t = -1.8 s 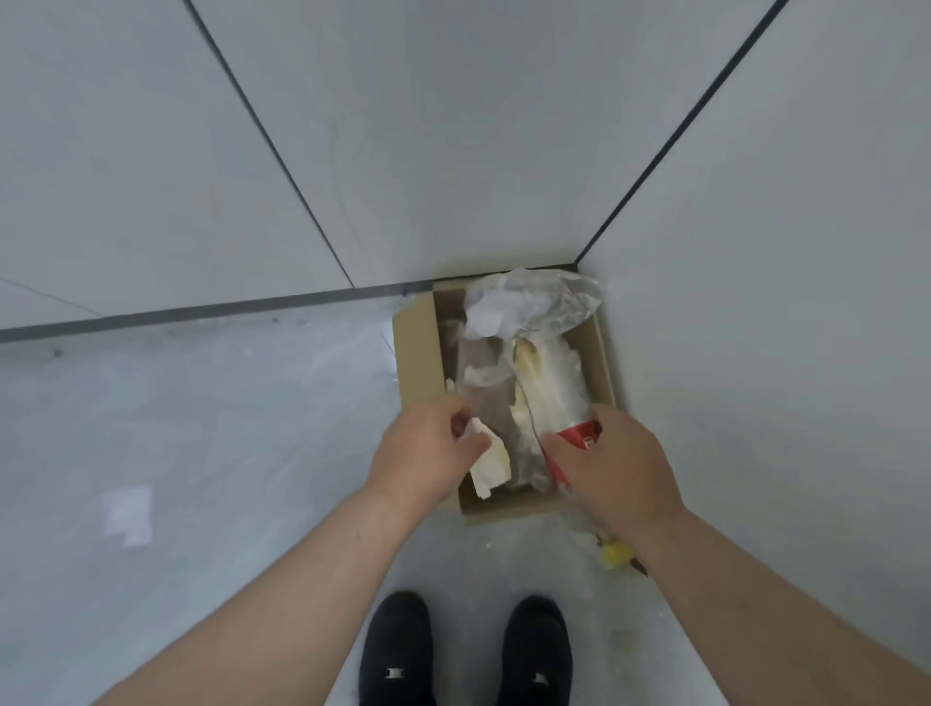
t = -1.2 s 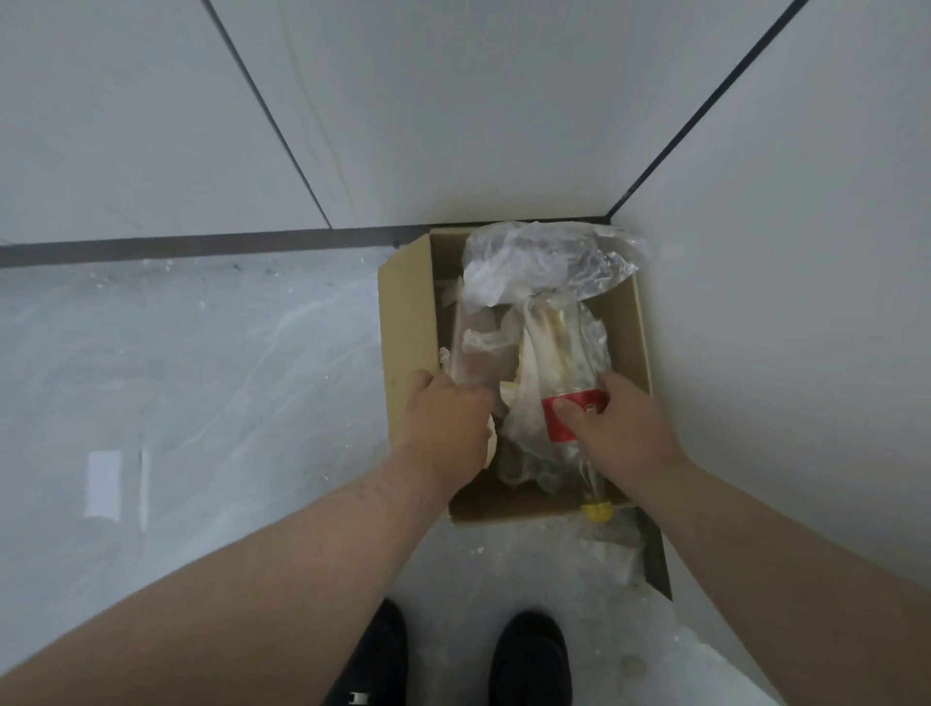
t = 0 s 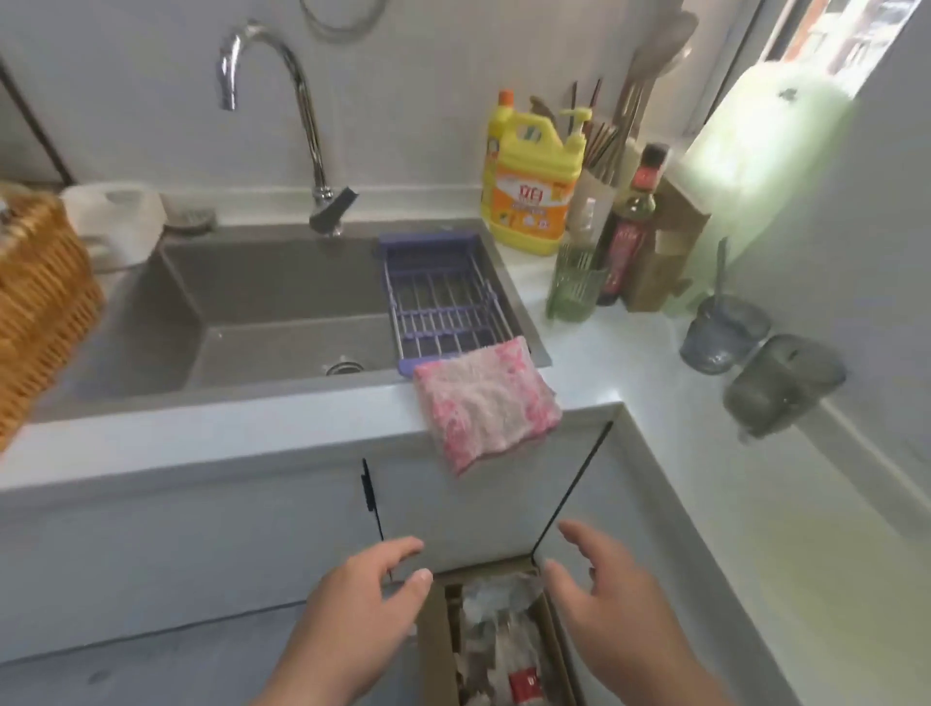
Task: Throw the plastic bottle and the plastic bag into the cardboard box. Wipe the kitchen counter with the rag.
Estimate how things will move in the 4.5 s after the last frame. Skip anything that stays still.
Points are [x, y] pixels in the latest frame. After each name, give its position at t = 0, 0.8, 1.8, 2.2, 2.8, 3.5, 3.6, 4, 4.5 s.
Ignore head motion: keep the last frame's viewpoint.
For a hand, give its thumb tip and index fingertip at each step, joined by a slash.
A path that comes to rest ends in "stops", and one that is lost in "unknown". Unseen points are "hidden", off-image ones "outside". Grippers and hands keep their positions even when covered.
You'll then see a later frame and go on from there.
pink and white rag: [484, 400] [484, 400] [490, 365] [483, 377] [649, 399] hidden hidden hidden hidden
left hand: [429, 566]/[431, 536] [422, 426]/[444, 389] [456, 344]/[442, 344] [456, 347]/[448, 340] [586, 352]/[584, 342] unknown
right hand: [541, 559]/[552, 511] [665, 452]/[645, 403] [531, 334]/[546, 322] [509, 353]/[526, 356] [721, 417]/[748, 400] unknown

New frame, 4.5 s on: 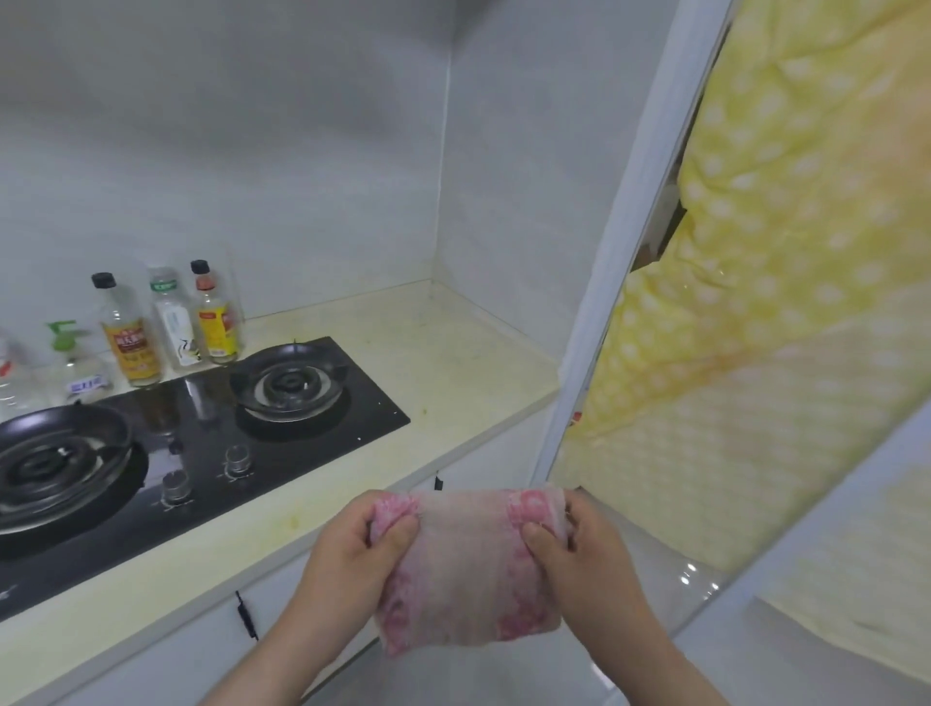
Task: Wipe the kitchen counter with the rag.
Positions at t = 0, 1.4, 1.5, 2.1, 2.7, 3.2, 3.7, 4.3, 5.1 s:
pink and white rag: [468, 568] [544, 365] [540, 366] [529, 367] [523, 376] [515, 364] [508, 358] [496, 351] [466, 331]
left hand: [408, 520]/[412, 523] [514, 374]/[512, 376] [511, 372]/[509, 373] [499, 363]/[495, 369] [526, 400]/[509, 410] [518, 380]/[495, 358] [512, 369]/[492, 361] [498, 358]/[478, 341] [467, 335]/[450, 320]
right hand: [529, 529]/[529, 522] [561, 358]/[568, 364] [559, 359]/[563, 363] [536, 348]/[534, 353] [532, 386]/[525, 366] [521, 370]/[506, 353] [512, 364]/[502, 347] [502, 355]/[489, 342] [472, 334]/[461, 321]

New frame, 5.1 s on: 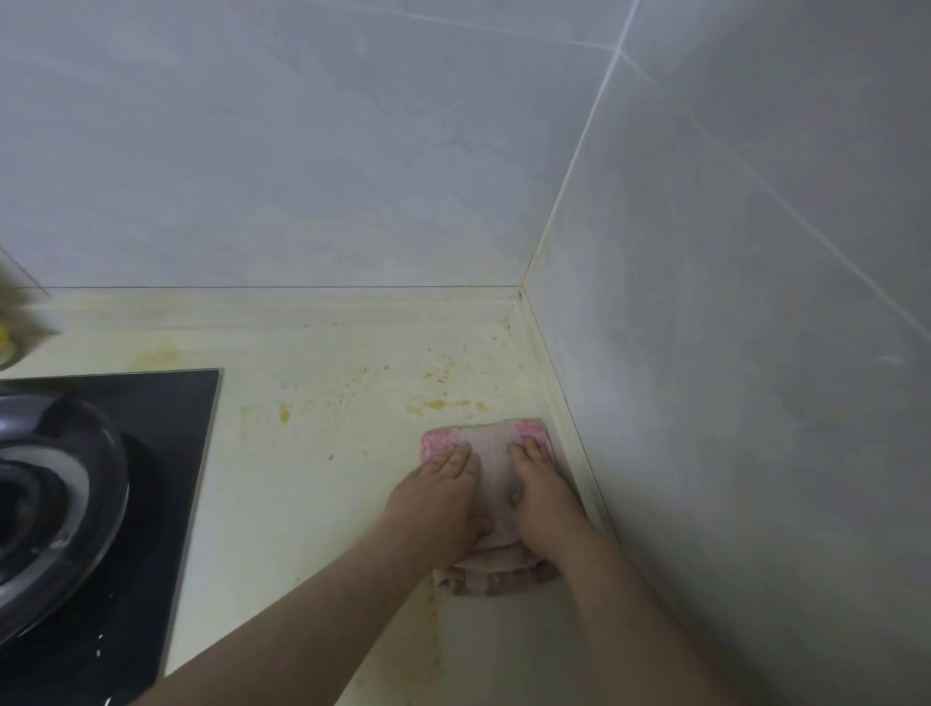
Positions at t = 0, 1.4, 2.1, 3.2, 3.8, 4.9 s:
pink and white rag: [492, 502] [463, 365] [436, 367] [405, 384] [409, 398] [417, 500]
left hand: [494, 505]/[482, 433] [462, 369]/[452, 317] [383, 361]/[378, 337] [350, 342]/[346, 284] [394, 403]/[390, 351] [399, 523]/[393, 434]
right hand: [521, 486]/[517, 432] [482, 355]/[481, 319] [417, 354]/[419, 327] [385, 365]/[386, 337] [411, 408]/[414, 351] [423, 513]/[421, 436]

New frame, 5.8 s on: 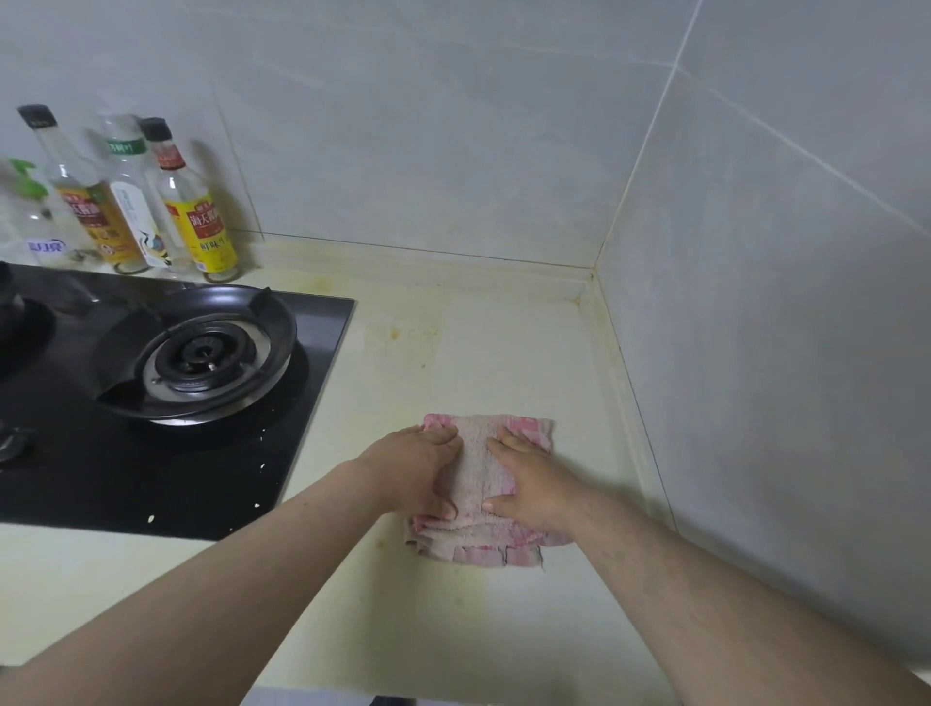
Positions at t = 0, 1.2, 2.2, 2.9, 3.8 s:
pink and white rag: [480, 488] [463, 614] [433, 646] [327, 662] [324, 625]
left hand: [460, 507]/[464, 423] [437, 639]/[451, 524] outside/[397, 677] outside/[278, 674] [295, 611]/[315, 524]
right hand: [482, 497]/[491, 427] [465, 632]/[480, 530] [435, 677]/[446, 579] [345, 676]/[366, 579] [329, 647]/[363, 529]

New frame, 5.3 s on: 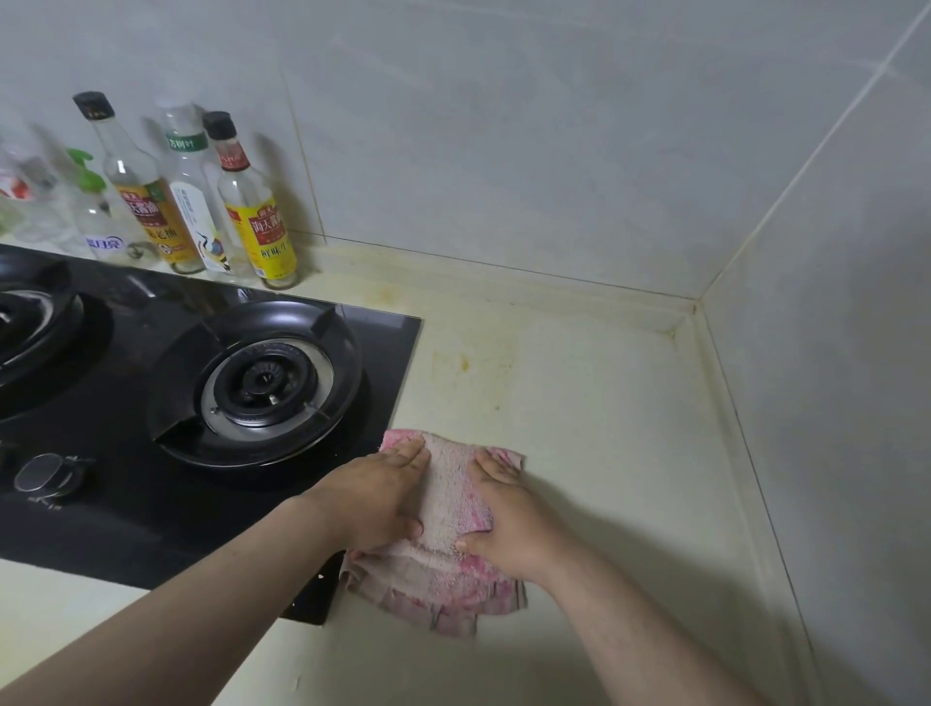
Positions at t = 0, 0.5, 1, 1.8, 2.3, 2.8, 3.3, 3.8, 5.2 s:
pink and white rag: [442, 527] [449, 487] [455, 451] [468, 391] [474, 364] [477, 346] [486, 343] [465, 335] [360, 315]
left hand: [427, 516]/[434, 432] [435, 474]/[441, 401] [444, 440]/[450, 374] [459, 381]/[463, 326] [466, 353]/[467, 303] [470, 337]/[471, 289] [465, 335]/[475, 322] [398, 348]/[383, 302] [371, 355]/[360, 309]
right hand: [454, 531]/[472, 443] [463, 491]/[479, 411] [467, 457]/[486, 385] [479, 397]/[497, 338] [486, 369]/[502, 315] [489, 352]/[505, 302] [480, 342]/[484, 299] [438, 329]/[441, 285] [326, 301]/[317, 273]

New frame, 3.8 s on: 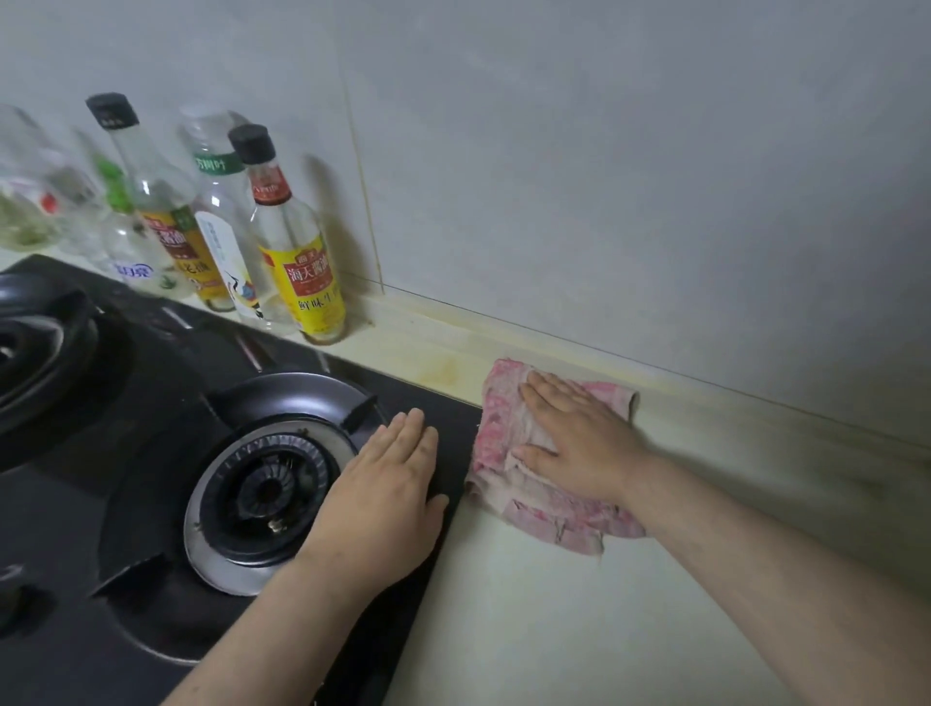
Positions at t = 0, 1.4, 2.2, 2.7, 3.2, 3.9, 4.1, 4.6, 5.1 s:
pink and white rag: [550, 454] [411, 396] [473, 422] [505, 448] [449, 357] [408, 354] [463, 375] [554, 446] [572, 678]
left hand: [453, 481]/[441, 404] [411, 497]/[407, 417] [399, 510]/[404, 419] [412, 496]/[405, 415] [412, 495]/[406, 411] [390, 514]/[406, 416] [402, 507]/[407, 437] [415, 488]/[407, 422] outside
right hand: [513, 442]/[523, 373] [369, 377]/[364, 334] [436, 414]/[439, 356] [501, 401]/[494, 380] [461, 378]/[431, 345] [421, 368]/[394, 338] [480, 370]/[447, 343] [569, 422]/[530, 407] [548, 686]/[518, 601]

